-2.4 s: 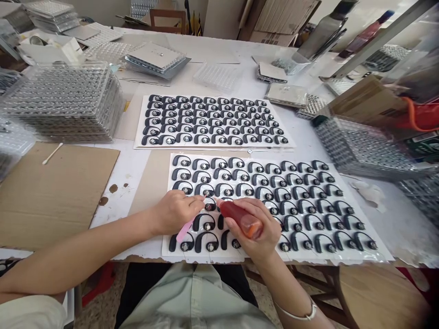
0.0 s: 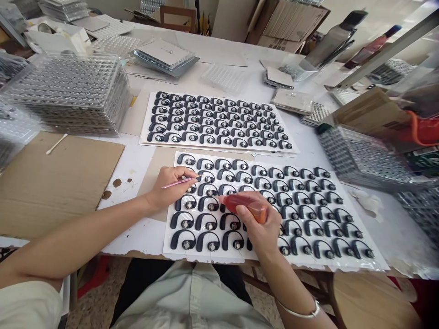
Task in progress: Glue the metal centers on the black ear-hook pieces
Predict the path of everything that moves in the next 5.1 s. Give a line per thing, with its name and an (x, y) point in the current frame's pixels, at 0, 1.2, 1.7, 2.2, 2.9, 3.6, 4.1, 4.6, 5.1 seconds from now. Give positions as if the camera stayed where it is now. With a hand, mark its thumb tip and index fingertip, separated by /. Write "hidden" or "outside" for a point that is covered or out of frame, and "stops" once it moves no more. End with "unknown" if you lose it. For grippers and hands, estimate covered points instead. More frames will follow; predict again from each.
red glue bottle: (245, 207) (295, 206) (288, 216) (324, 165) (240, 184) (232, 186) stops
pink tweezers: (178, 183) (171, 179) (168, 192) (194, 218) (195, 228) stops
white sheet of black ear-hook pieces: (265, 208) (265, 208) (265, 208) (271, 216) (266, 211) stops
left hand: (199, 180)/(197, 178) (195, 178)/(189, 177) (189, 192)/(185, 189) (208, 198)/(210, 201) (202, 203)/(201, 204) stops
right hand: (237, 203)/(238, 198) (299, 197)/(290, 200) (296, 208)/(294, 212) (375, 145)/(302, 155) (228, 180)/(235, 174) (219, 183)/(227, 178) stops

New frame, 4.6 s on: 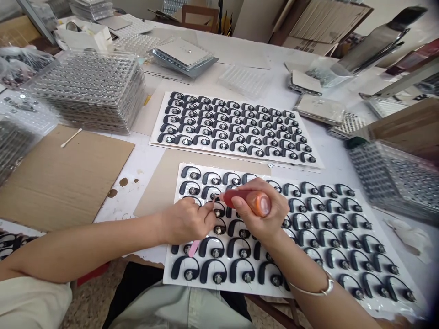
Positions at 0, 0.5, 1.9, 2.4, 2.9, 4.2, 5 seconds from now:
pink tweezers: (197, 240) (197, 240) (198, 239) (199, 235) (200, 231) (195, 230) (193, 224)
left hand: (210, 214)/(208, 214) (210, 214)/(209, 214) (208, 213)/(207, 214) (162, 214)/(148, 202) (208, 215)/(205, 213) (210, 211)/(209, 211) (211, 212)/(208, 208)

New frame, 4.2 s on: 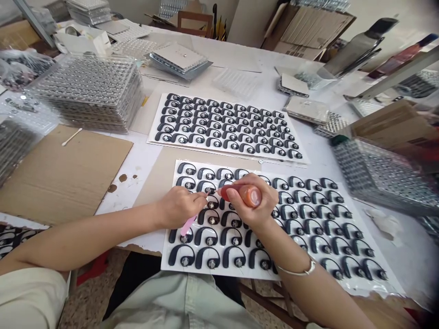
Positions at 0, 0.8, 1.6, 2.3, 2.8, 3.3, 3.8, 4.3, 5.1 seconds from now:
red glue bottle: (241, 194) (240, 195) (240, 194) (236, 196) (235, 196) (344, 150) (310, 143) (252, 161) (250, 168)
pink tweezers: (191, 220) (189, 215) (189, 205) (187, 195) (185, 194) (187, 199) (188, 204) (190, 205) (192, 208)
left hand: (205, 202)/(204, 203) (205, 204)/(203, 201) (200, 198)/(204, 198) stops
right hand: (228, 189)/(236, 186) (227, 190)/(235, 187) (227, 189)/(233, 187) (225, 191)/(231, 187) (222, 192)/(231, 188) (384, 118)/(360, 138) (328, 130)/(311, 146) (249, 154)/(248, 155) (247, 161)/(247, 160)

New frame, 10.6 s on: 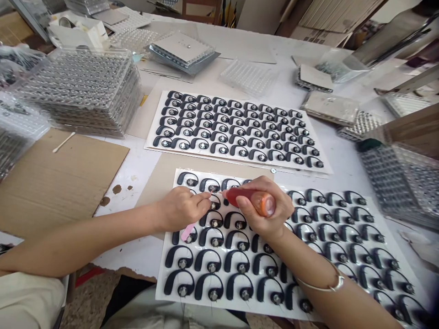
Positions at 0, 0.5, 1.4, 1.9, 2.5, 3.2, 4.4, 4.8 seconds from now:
red glue bottle: (250, 200) (249, 200) (245, 201) outside (321, 171) (277, 192) stops
pink tweezers: (190, 228) (189, 211) (187, 196) (189, 201) (224, 229) (221, 233) stops
white sheet of black ear-hook pieces: (279, 242) (279, 242) (279, 242) (279, 242) (287, 247) (289, 244) stops
left hand: (206, 201)/(206, 202) (205, 201)/(206, 199) (205, 196)/(210, 194) (203, 197)/(205, 197) (234, 202)/(236, 205) (231, 207)/(232, 206) stops
right hand: (235, 196)/(243, 191) (235, 196)/(243, 191) (229, 199)/(238, 191) outside (317, 163)/(307, 161) (264, 187)/(271, 183) (259, 190)/(271, 184) (261, 190)/(271, 184)

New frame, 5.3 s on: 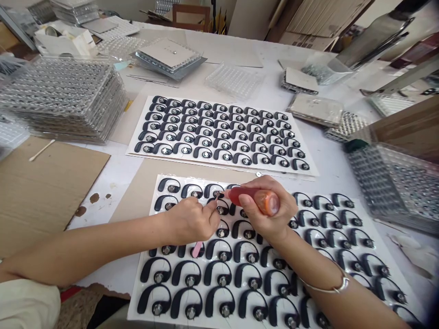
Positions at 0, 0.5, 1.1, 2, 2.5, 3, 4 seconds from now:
red glue bottle: (254, 199) (263, 202) (255, 203) (258, 204) stops
pink tweezers: (200, 242) (200, 242) (200, 242) (199, 242) (198, 240) (196, 231) (194, 215)
left hand: (211, 212)/(212, 212) (211, 212)/(211, 212) (212, 211)/(212, 212) (211, 211)/(209, 213) (211, 209)/(209, 212) (210, 208)/(210, 209) (208, 203)/(210, 203)
right hand: (239, 195)/(248, 188) (249, 196)/(257, 188) (239, 198)/(249, 189) (240, 199)/(251, 192) (242, 201)/(252, 194) stops

